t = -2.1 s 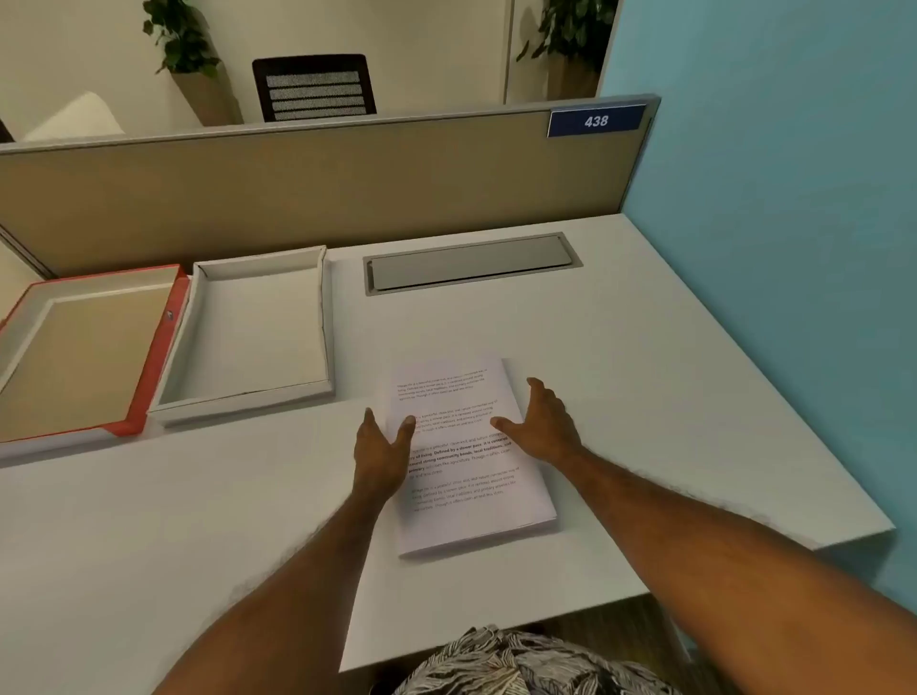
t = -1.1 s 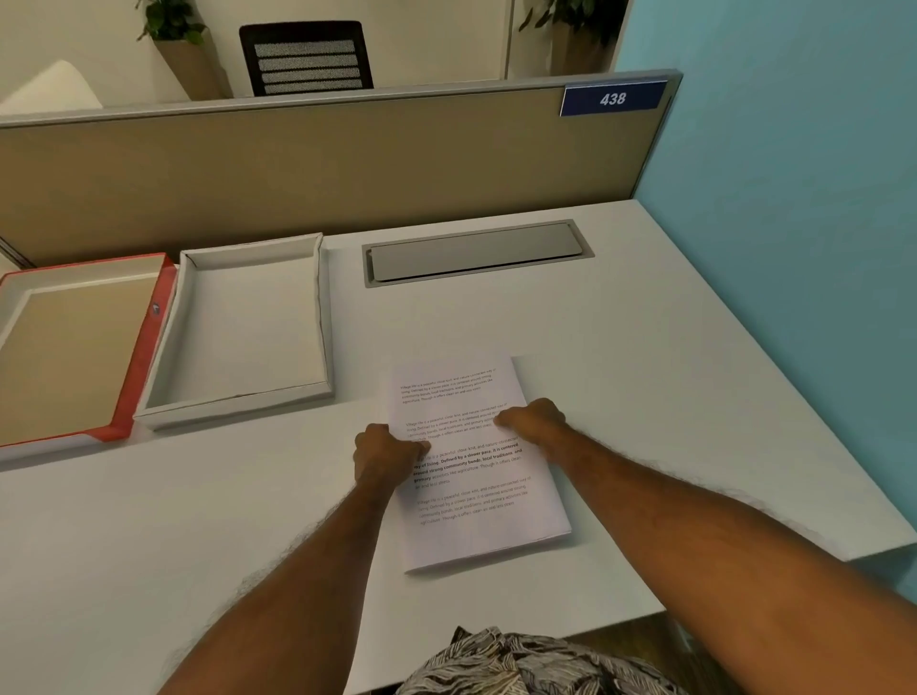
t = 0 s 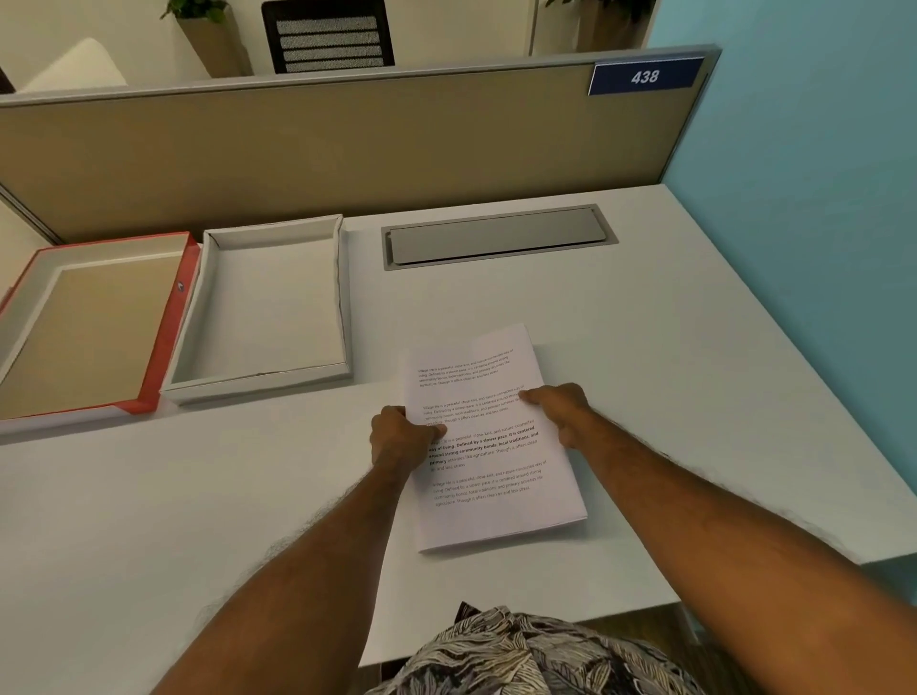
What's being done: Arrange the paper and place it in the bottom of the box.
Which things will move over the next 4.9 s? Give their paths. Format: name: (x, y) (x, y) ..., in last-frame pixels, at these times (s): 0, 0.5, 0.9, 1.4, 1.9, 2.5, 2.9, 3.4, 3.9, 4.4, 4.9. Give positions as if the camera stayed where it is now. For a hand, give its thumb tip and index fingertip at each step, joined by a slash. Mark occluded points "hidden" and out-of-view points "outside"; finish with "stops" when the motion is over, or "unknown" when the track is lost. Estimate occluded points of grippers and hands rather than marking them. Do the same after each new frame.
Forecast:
stack of printed white paper: (484, 433) (482, 420) (487, 396) (492, 360) (491, 365) (487, 358) (486, 361) (468, 335) (392, 330) (308, 320) (254, 290)
left hand: (446, 429)/(417, 420) (455, 426)/(428, 412) (444, 383)/(421, 367) (442, 363)/(419, 338) (392, 253)/(409, 295) (426, 345)/(411, 327) (428, 362)/(412, 346) (409, 358)/(400, 354) (326, 331)/(321, 347) (235, 318)/(239, 337) (186, 286)/(193, 306)
right hand: (519, 397)/(526, 402) (520, 382)/(527, 374) (540, 363)/(547, 354) (544, 342)/(554, 322) (551, 238)/(565, 255) (538, 332)/(553, 311) (537, 355)/(551, 329) (520, 350)/(529, 339) (446, 329)/(453, 330) (352, 309)/(364, 311) (292, 276)/(307, 281)

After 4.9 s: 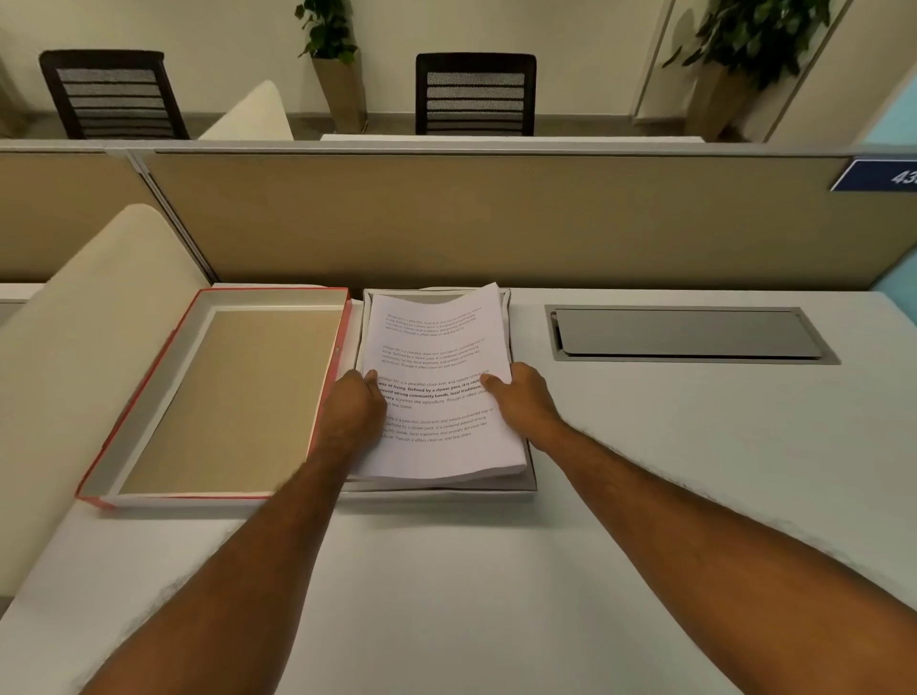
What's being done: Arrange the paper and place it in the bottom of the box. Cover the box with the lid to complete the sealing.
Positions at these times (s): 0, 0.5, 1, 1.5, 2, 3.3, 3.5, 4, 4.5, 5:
stack of printed white paper: (437, 381) (428, 375) (431, 384) (401, 421) stops
orange-edged box lid: (234, 390) (234, 390) (234, 390) (234, 390) (234, 390) (224, 352) (235, 337) (281, 325) (356, 317) (404, 334)
left hand: (369, 370)/(365, 388) (380, 370)/(371, 384) (384, 405)/(376, 402) (380, 431)/(345, 395) (261, 479)/(206, 447) (134, 408)/(43, 395) (171, 395)/(79, 373) (215, 400)/(195, 372) (277, 433)/(294, 440) (313, 413)/(313, 408)
right hand: (485, 373)/(492, 376) (474, 379)/(483, 382) (457, 405)/(481, 384) (417, 451)/(447, 404) (308, 510)/(344, 444) (268, 477)/(311, 432) (185, 407)/(238, 377) (176, 322)/(211, 308) (357, 302)/(386, 303) (480, 319)/(475, 310)

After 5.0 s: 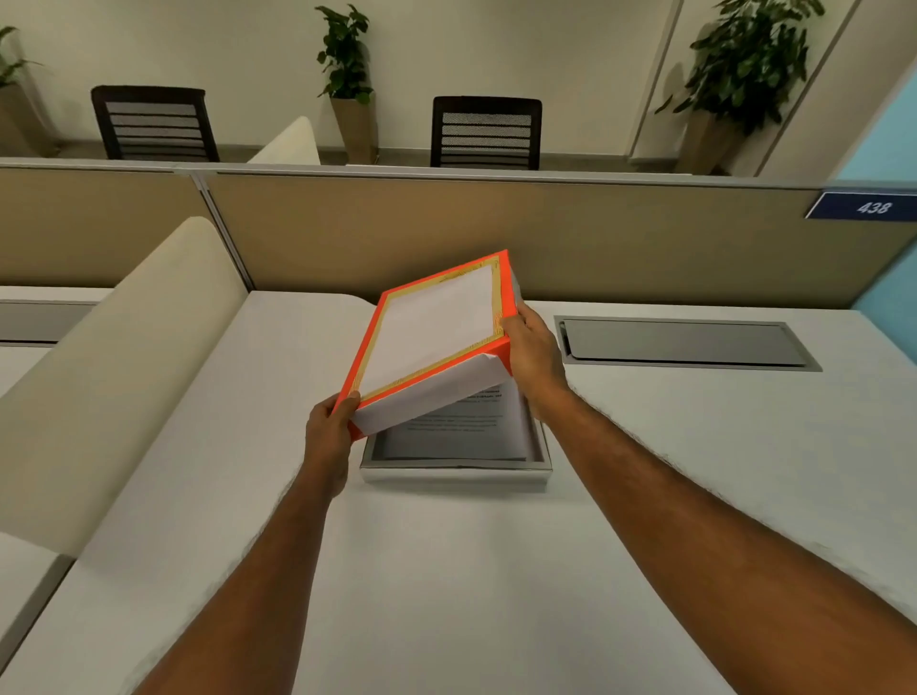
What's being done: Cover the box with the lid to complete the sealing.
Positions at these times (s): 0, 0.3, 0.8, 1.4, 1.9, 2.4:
orange-edged box lid: (431, 332) (442, 338) (451, 353) (456, 373) (458, 376) (456, 381)
left hand: (355, 395)/(352, 394) (365, 380)/(355, 377) (377, 397)/(365, 389) (383, 440)/(368, 421) (426, 427)/(393, 390) (462, 443)/(437, 386)
right hand: (507, 310)/(501, 304) (527, 338)/(520, 333) (528, 385)/(526, 378) (532, 424)/(543, 408) (499, 371)/(513, 346) (486, 366)/(503, 338)

